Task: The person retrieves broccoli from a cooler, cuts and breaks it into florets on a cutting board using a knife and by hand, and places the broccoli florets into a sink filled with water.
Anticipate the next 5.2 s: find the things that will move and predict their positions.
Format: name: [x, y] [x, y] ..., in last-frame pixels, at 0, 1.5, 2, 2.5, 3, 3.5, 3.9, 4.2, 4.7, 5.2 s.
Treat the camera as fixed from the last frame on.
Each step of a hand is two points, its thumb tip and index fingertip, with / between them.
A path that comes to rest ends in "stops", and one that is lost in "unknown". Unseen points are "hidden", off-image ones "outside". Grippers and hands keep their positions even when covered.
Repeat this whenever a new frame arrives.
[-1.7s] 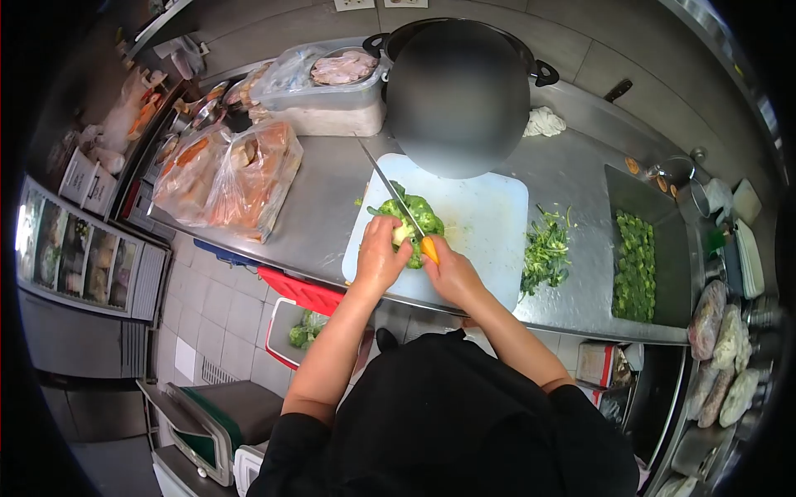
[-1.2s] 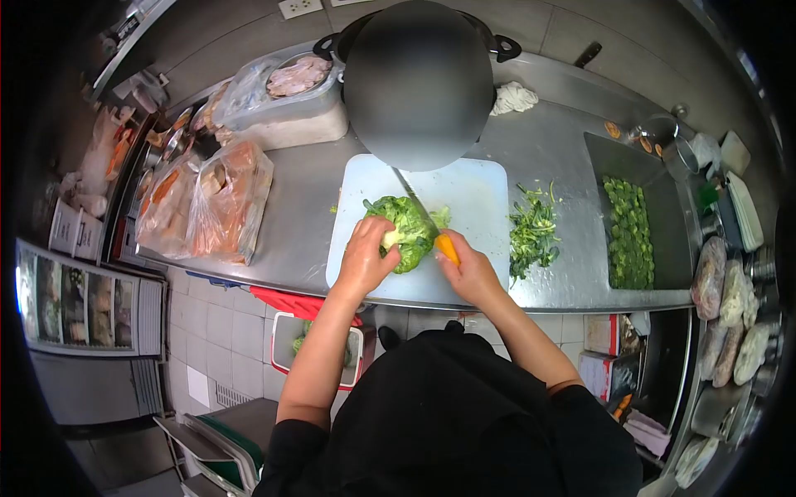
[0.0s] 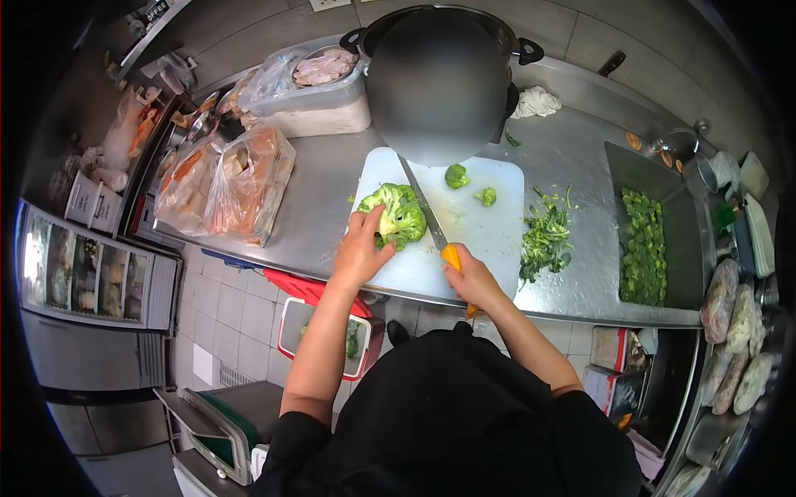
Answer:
knife with yellow-orange handle: [438, 236] [423, 221] [408, 221] [432, 226] [425, 227] [401, 223] [410, 207] [434, 209] [396, 219] [405, 214]
left hand: [391, 237]/[383, 208] [391, 233]/[380, 205] [389, 242]/[387, 213] [387, 227]/[369, 217] [384, 228]/[371, 204] [389, 231]/[374, 207] [405, 220]/[390, 194] [399, 222]/[386, 196] [380, 235]/[380, 207] [392, 232]/[393, 200]
right hand: [443, 264]/[448, 248] [429, 242]/[429, 239] [419, 239]/[426, 230] [437, 246]/[442, 238] [427, 249]/[434, 232] [409, 238]/[412, 228] [418, 230]/[422, 217] [435, 229]/[443, 214] [406, 241]/[413, 229] [411, 233]/[416, 215]

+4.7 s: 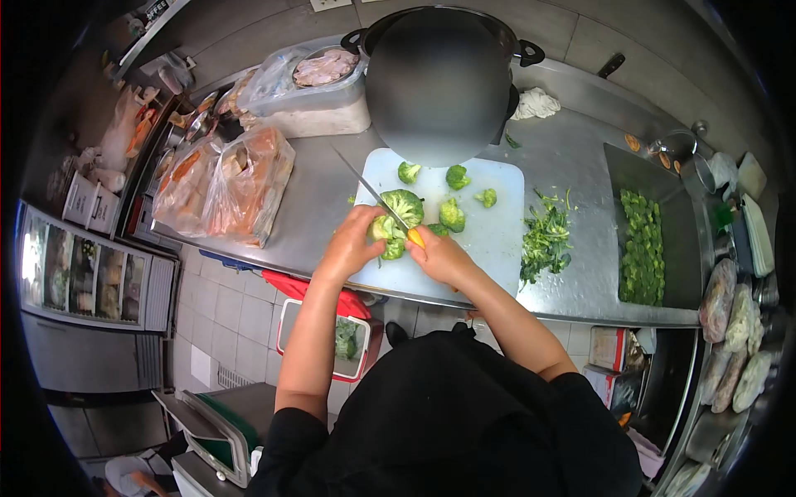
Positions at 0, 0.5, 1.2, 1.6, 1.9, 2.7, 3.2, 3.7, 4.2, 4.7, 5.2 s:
knife with yellow-orange handle: [398, 220] [406, 215] [416, 232] [405, 220] [398, 228] [418, 221] [400, 229] [427, 236] [433, 238] [401, 246] [396, 244]
head of broccoli: [393, 222] [402, 221] [384, 225] [387, 222] [379, 225] [384, 224] [376, 231] [360, 223] [383, 235] stops
left hand: [382, 236]/[382, 208] [394, 233]/[395, 201] [377, 224]/[360, 219] [381, 238]/[365, 217] [378, 236]/[361, 217] [370, 234]/[353, 223] [370, 242]/[358, 225] [346, 218]/[329, 201] [385, 247]/[368, 205] [375, 237]/[357, 214] [377, 237]/[363, 219]
right hand: [408, 242]/[414, 230] [413, 234]/[418, 216] [420, 251]/[425, 251] [412, 252]/[422, 240] [404, 252]/[408, 252] [419, 238]/[425, 232] [407, 245]/[410, 245] [432, 257]/[440, 259] [436, 259]/[449, 267] [420, 266]/[432, 268] [407, 262]/[423, 262]

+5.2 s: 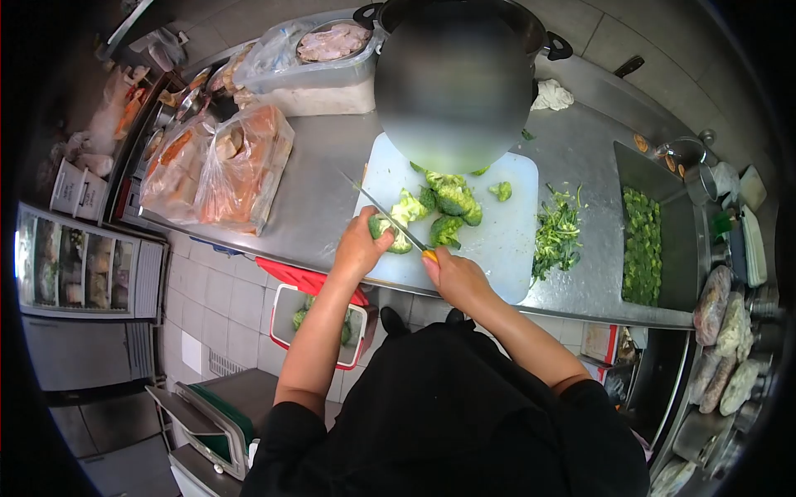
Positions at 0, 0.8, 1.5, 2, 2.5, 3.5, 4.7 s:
knife with yellow-orange handle: [412, 239] [479, 248] [552, 255] [556, 240] [547, 240] [530, 221] [560, 267]
head of broccoli: [394, 229] [372, 223] [382, 221] stops
round dark green broccoli floret: [479, 170] [479, 170] [479, 170] [479, 170] [479, 165] [510, 201] hidden
left hand: [390, 229]/[374, 209] [367, 219]/[363, 193] [412, 205]/[406, 184] [525, 197]/[509, 182] [490, 151]/[475, 142] [508, 207]/[506, 198] [670, 224]/[662, 201]
right hand: [424, 258]/[439, 258] [488, 273]/[484, 286] [552, 273]/[551, 289] [555, 269]/[559, 268] [546, 271]/[548, 270] [532, 257]/[537, 248] [554, 292]/[554, 281]

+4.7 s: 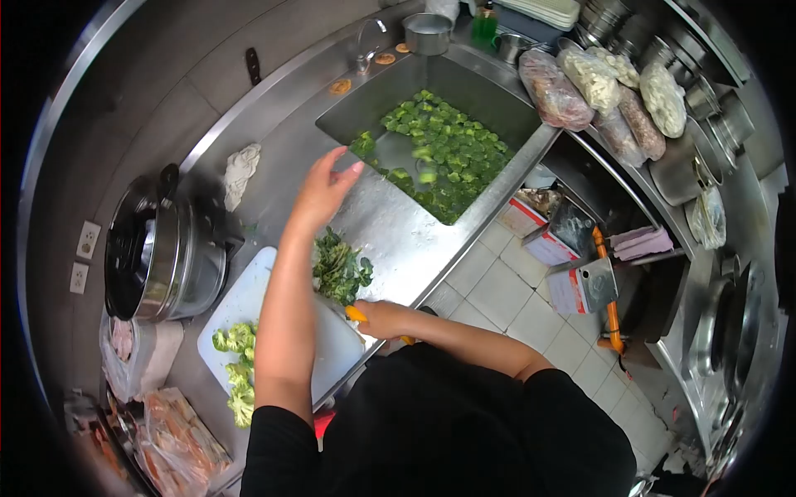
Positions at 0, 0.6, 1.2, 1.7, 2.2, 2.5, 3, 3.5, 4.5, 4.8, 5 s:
knife with yellow-orange handle: [341, 309] [324, 299] [326, 291] [310, 305] [321, 294] [327, 315] [306, 315] [292, 313] [292, 313] [304, 302] [308, 300]
large broccoli floret: hidden [244, 328] [286, 307] [289, 306] [278, 316] [242, 308] [288, 277] [416, 172] hidden hidden hidden
medium broccoli floret: hidden hidden hidden hidden hidden hidden hidden [269, 342] [263, 335] [274, 325] [275, 327]
left hand: [360, 163]/[343, 148] [244, 333]/[227, 327] [278, 320]/[271, 317] [280, 321]/[273, 317] [270, 329]/[263, 322] [238, 314]/[224, 310] [291, 283]/[278, 271] [370, 191]/[349, 183] [271, 331]/[269, 327] [282, 332]/[274, 330] [283, 333]/[275, 331]
right hand: [363, 326]/[361, 311] [330, 322]/[329, 306] [333, 319]/[330, 300] [317, 329]/[316, 315] [324, 318]/[323, 303] [332, 335]/[328, 318] [327, 332]/[311, 306] [436, 184]/[452, 177] [292, 332]/[277, 321] [316, 319]/[302, 298] [321, 315]/[310, 299]

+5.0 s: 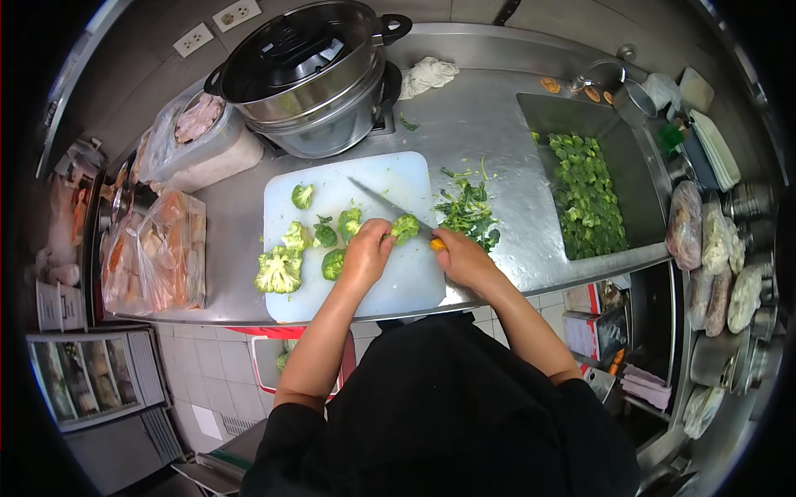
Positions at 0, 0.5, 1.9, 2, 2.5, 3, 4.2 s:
knife with yellow-orange handle: [417, 225] [410, 241] [431, 231] [432, 233] [413, 228] [427, 234] [392, 244]
medium broccoli floret: [350, 224] [350, 224] [353, 236] [354, 234] [398, 191] hidden hidden
medium broccoli floret: hidden hidden hidden hidden [361, 230] hidden [379, 231]
left hand: [393, 238]/[388, 229] [395, 239]/[393, 235] [355, 218]/[333, 212] [353, 216]/[331, 212] [389, 187]/[391, 186] [516, 142]/[499, 130] [376, 242]/[371, 236]
right hand: [442, 249]/[438, 228] [425, 267]/[426, 249] [436, 251]/[441, 241] [437, 250]/[443, 238] [430, 260]/[425, 229] [445, 269]/[441, 237] [408, 269]/[412, 254]

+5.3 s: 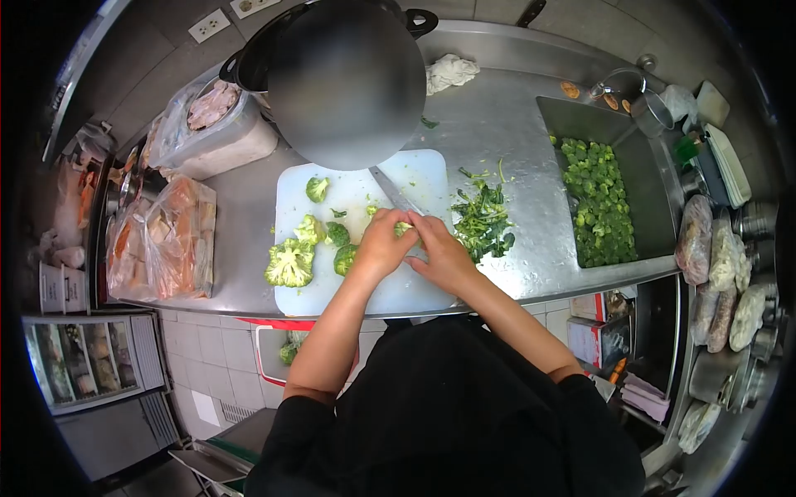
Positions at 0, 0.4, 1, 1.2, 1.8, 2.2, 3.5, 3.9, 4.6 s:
knife with yellow-orange handle: [403, 204] [403, 204] [411, 224] [433, 224] [426, 243] [418, 237] [420, 203] stops
broccoli floret with pale stem: [317, 189] [317, 189] [344, 183] [403, 207] [409, 239] [406, 238] [381, 206] [543, 213] hidden
medium broccoli floret: [402, 229] [369, 225] hidden hidden hidden hidden hidden hidden hidden
left hand: [413, 228]/[406, 220] [374, 216]/[368, 207] [343, 179]/[340, 174] [398, 203]/[393, 192] [406, 240]/[404, 235] [405, 239]/[402, 233] [393, 214]/[382, 194] [550, 224]/[544, 197] [335, 233]/[352, 220]
right hand: [412, 254]/[415, 207] [385, 246]/[379, 209] [432, 257]/[432, 224] [455, 255]/[453, 228] [436, 267]/[441, 256] [428, 263]/[435, 257] [416, 227]/[410, 204] [553, 218]/[549, 208] [522, 240]/[528, 229]

